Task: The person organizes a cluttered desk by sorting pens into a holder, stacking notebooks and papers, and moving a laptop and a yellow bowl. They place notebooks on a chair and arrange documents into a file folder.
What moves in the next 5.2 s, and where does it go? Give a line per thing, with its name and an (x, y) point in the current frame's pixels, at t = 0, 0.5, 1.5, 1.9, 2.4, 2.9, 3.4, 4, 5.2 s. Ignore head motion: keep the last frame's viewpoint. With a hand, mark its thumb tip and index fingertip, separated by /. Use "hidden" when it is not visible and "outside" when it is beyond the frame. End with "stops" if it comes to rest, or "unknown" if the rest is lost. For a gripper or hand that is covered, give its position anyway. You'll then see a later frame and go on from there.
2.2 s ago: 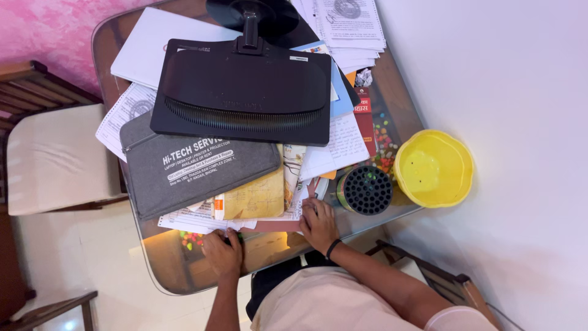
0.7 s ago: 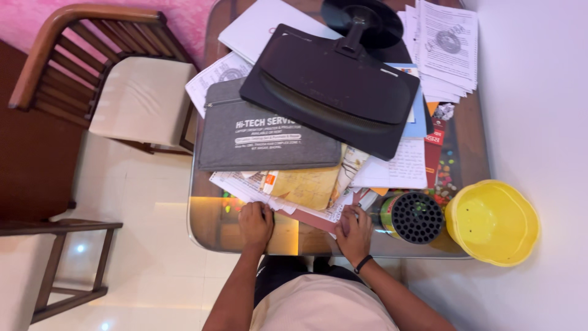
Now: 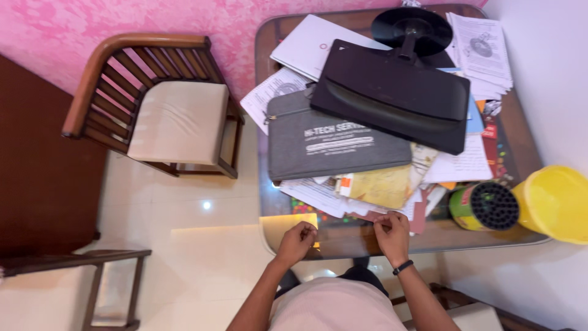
yellow plastic bowl: (555, 204) (555, 204) (555, 204) (555, 204) (555, 204) (534, 199) outside (385, 184) (412, 74)
left hand: (314, 234)/(313, 232) (259, 208)/(262, 206) (249, 161)/(252, 164) (301, 170)/(302, 174) (479, 163)/(476, 167) (558, 154)/(541, 162) (587, 136)/(578, 144) (341, 129)/(356, 143) (377, 31)/(385, 46)
right hand: (377, 222)/(380, 220) (312, 197)/(313, 196) (281, 197)/(284, 197) (320, 217)/(324, 215) (517, 236)/(527, 234) outside/(584, 237) outside (384, 215)/(406, 213) (416, 104)/(431, 100)

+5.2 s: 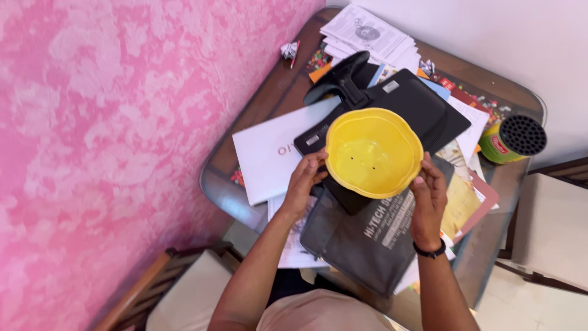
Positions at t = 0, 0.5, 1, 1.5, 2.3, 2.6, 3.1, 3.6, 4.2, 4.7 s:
yellow plastic bowl: (374, 153) (358, 129) (361, 122) (360, 138) (370, 138) (372, 138) (362, 147) stops
crumpled paper ball: (289, 51) (289, 51) (276, 79) (309, 100) (350, 143) stops
pink pencil: (295, 54) (295, 54) (295, 54) (295, 54) (295, 54) (288, 86) (278, 105) (346, 156) (543, 133) (545, 126)
left hand: (312, 160)/(326, 156) (287, 122)/(290, 119) (276, 82)/(275, 73) (299, 94)/(296, 77) (289, 83)/(285, 75) (286, 102)/(288, 102) (267, 130)/(268, 122) (333, 178)/(339, 155) (430, 224)/(432, 215) (420, 220)/(422, 210)
right hand: (420, 181)/(424, 163) (386, 153)/(406, 142) (359, 135)/(376, 126) (361, 150)/(379, 137) (366, 150)/(383, 140) (366, 148)/(382, 137) (343, 153)/(346, 146) (337, 189)/(342, 177) (552, 138)/(561, 135) (550, 126)/(556, 123)

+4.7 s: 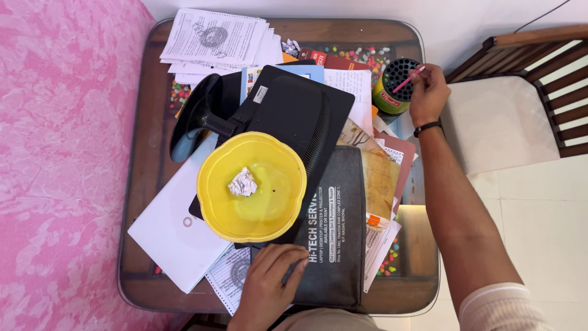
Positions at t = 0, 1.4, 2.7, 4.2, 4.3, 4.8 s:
yellow plastic bowl: (252, 187) (411, 262) (379, 271) stops
pink pencil: (409, 79) (361, 104) stops
black computer monitor: (285, 124) (285, 124) (302, 155) (262, 142) (261, 142) (256, 143)
left hand: (305, 263)/(303, 254) (369, 250)/(374, 229) (233, 205)/(218, 188) (192, 192)/(183, 180) (193, 192)/(184, 180) (195, 189)/(190, 179)
right hand: (416, 74)/(419, 69) (537, 238)/(539, 235) (309, 222)/(317, 210) (248, 210)/(252, 181) (248, 210)/(252, 180) (244, 204)/(250, 175)

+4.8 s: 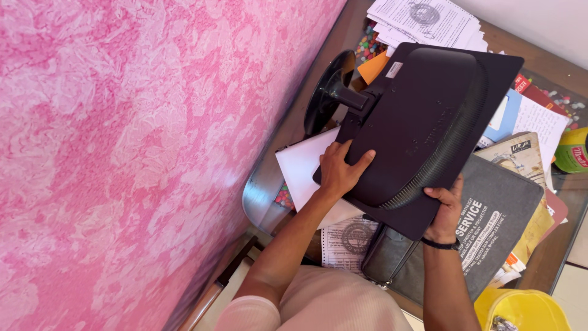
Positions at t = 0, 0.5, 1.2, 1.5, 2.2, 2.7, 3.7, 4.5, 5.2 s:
black computer monitor: (423, 133) (423, 119) (385, 73) (362, 60) (333, 51) (322, 47) (356, 65) stops
gray laptop sleeve: (469, 234) (469, 234) (469, 234) (469, 234) (469, 234) (469, 234) (469, 234) (437, 253) (462, 268)
left hand: (374, 155)/(353, 142) (368, 140)/(356, 135) (328, 140)/(309, 109) (339, 147)/(333, 99) (318, 130)/(308, 95) (312, 129)/(298, 98) (307, 210)/(301, 209) (380, 258)/(368, 235) (396, 259)/(384, 232)
right hand: (429, 190)/(447, 164) (430, 172)/(450, 141) (384, 98)/(410, 75) (360, 84)/(387, 61) (325, 67)/(349, 40) (314, 71)/(340, 39) (371, 206)/(373, 197) (475, 262)/(491, 257) (522, 277)/(542, 256)

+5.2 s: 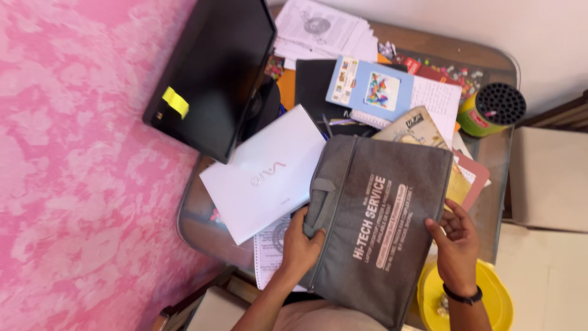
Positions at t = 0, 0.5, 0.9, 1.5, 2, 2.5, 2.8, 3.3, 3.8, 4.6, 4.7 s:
gray laptop sleeve: (377, 225) (376, 227) (405, 207) (371, 191) (261, 218) (271, 221) stops
blue capped ballpoint pen: (327, 126) (327, 126) (327, 126) (327, 126) (327, 126) (337, 148) (342, 152) (335, 127) (327, 147) (401, 260) (433, 284)
blue capped ballpoint pen: hidden hidden hidden hidden (351, 145) (351, 145) (351, 145) (351, 145) (376, 162) (444, 210) (460, 243)
black pen: hidden hidden hidden hidden hidden hidden hidden hidden hidden (454, 246) (479, 282)
left hand: (321, 230)/(310, 210) (325, 237)/(317, 217) (340, 219)/(337, 191) (308, 174)/(304, 148) (256, 181)/(258, 169) (331, 142)/(332, 138) (333, 136)/(335, 136) (334, 131)/(337, 124) (328, 153)/(323, 143) (410, 265)/(401, 260) (440, 286)/(432, 281)
right hand: (431, 223)/(446, 200) (431, 221)/(444, 193) (473, 223)/(490, 190) (416, 245)/(425, 232) (301, 275)/(296, 279) (395, 237)/(389, 235) (414, 204)/(411, 201) (359, 138)/(363, 132) (343, 142)/(343, 141) (450, 219)/(447, 207) (473, 248)/(466, 236)

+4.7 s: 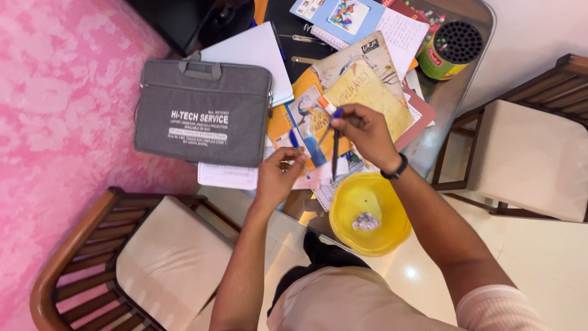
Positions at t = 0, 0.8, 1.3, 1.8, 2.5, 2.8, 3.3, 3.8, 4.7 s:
blue capped ballpoint pen: (298, 150) (445, 216) (522, 139) (531, 60) outside outside outside outside outside
blue capped ballpoint pen: (332, 122) (449, 211) (516, 138) (527, 62) (505, 23) (496, 7) outside stops
black pen: (335, 154) (467, 226) (552, 130) (520, 65) outside outside outside outside outside
left hand: (304, 155)/(301, 152) (445, 228)/(438, 219) (525, 151)/(513, 142) (533, 71)/(523, 63) outside outside/(458, 2) outside/(465, 2) outside (473, 6)/(456, 7)
right hand: (335, 121)/(334, 113) (467, 213)/(462, 193) (559, 130)/(552, 111) (517, 72)/(504, 73) outside outside outside outside outside

